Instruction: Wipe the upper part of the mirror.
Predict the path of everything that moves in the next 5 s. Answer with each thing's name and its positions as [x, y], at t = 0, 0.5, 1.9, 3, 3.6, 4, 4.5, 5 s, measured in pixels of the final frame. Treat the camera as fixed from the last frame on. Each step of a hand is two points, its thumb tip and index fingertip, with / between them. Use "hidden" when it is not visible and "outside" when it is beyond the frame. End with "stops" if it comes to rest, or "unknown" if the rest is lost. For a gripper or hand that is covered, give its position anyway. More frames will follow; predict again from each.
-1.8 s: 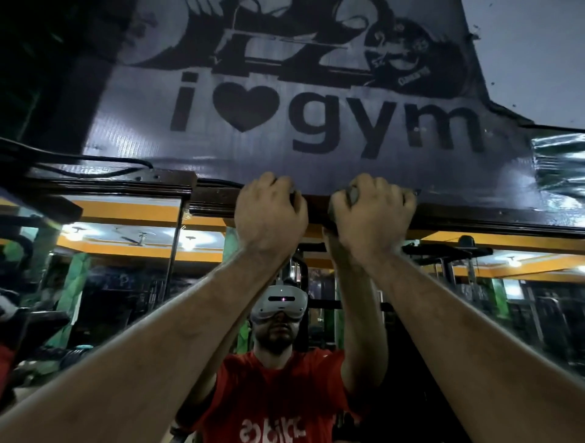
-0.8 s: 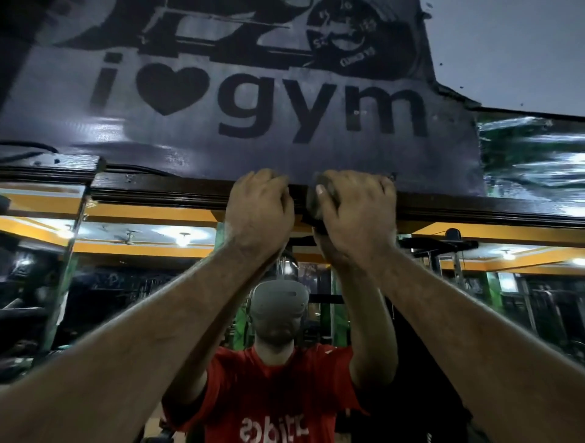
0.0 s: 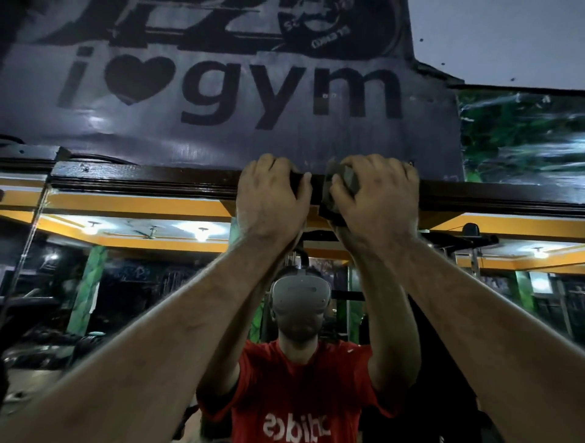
gray plaid rag: [342, 181] [387, 178] [520, 189] [575, 189] outside outside outside outside
left hand: [304, 171]/[290, 177] [330, 184]/[329, 173] [510, 186]/[491, 180] [540, 184]/[518, 179] outside outside outside outside
right hand: [335, 176]/[347, 167] [384, 165]/[392, 167] [530, 184]/[518, 176] [584, 184]/[569, 181] outside outside outside outside

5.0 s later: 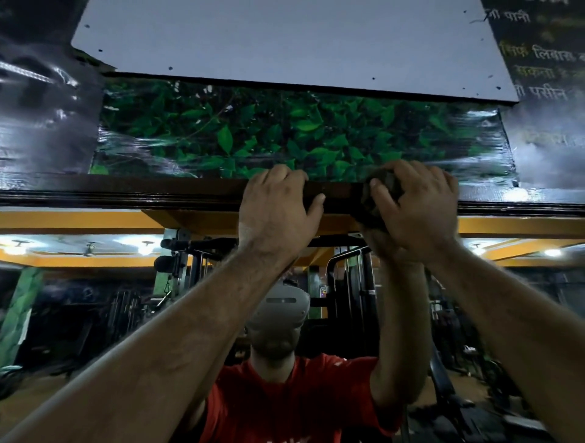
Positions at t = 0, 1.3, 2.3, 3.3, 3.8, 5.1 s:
gray plaid rag: [382, 184] [493, 183] [505, 191] outside outside outside
left hand: [321, 187]/[302, 172] [456, 186]/[446, 164] [497, 196]/[479, 182] outside outside outside
right hand: [377, 179]/[384, 170] [492, 179]/[485, 175] [515, 205]/[501, 179] outside outside outside

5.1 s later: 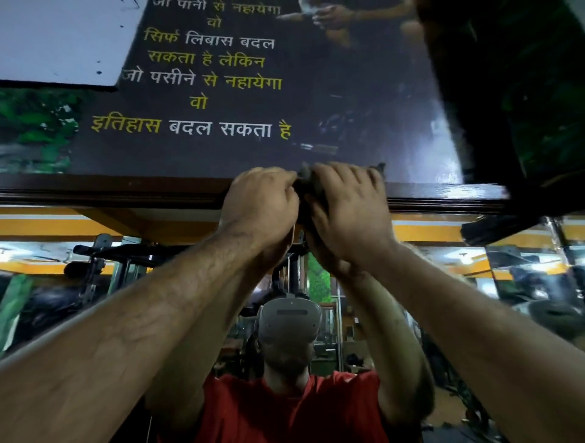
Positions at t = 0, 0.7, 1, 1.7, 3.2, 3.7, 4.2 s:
gray plaid rag: [310, 182] [401, 186] [392, 192] [476, 189] [395, 197] [287, 195] [274, 191]
left hand: [290, 182]/[296, 175] [373, 186]/[372, 175] [367, 194]/[367, 189] [436, 187]/[433, 180] [320, 185]/[318, 174] [254, 182]/[257, 175] [206, 186]/[213, 172]
right hand: [309, 192]/[315, 175] [396, 192]/[398, 178] [400, 200]/[393, 179] [480, 203]/[477, 178] [407, 169]/[413, 177] [284, 172]/[294, 174] [273, 171]/[292, 177]

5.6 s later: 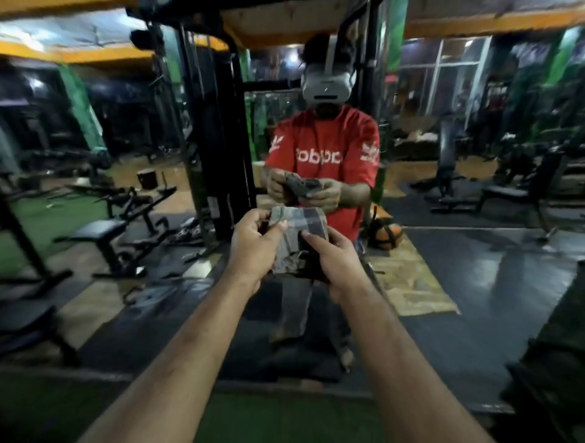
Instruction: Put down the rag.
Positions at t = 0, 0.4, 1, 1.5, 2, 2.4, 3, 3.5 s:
gray plaid rag: [298, 237] [100, 345] outside outside outside outside outside outside
left hand: [284, 219]/[282, 219] [78, 327]/[94, 334] outside outside outside outside outside outside
right hand: [305, 233]/[300, 231] [92, 359]/[105, 348] outside outside outside outside outside outside

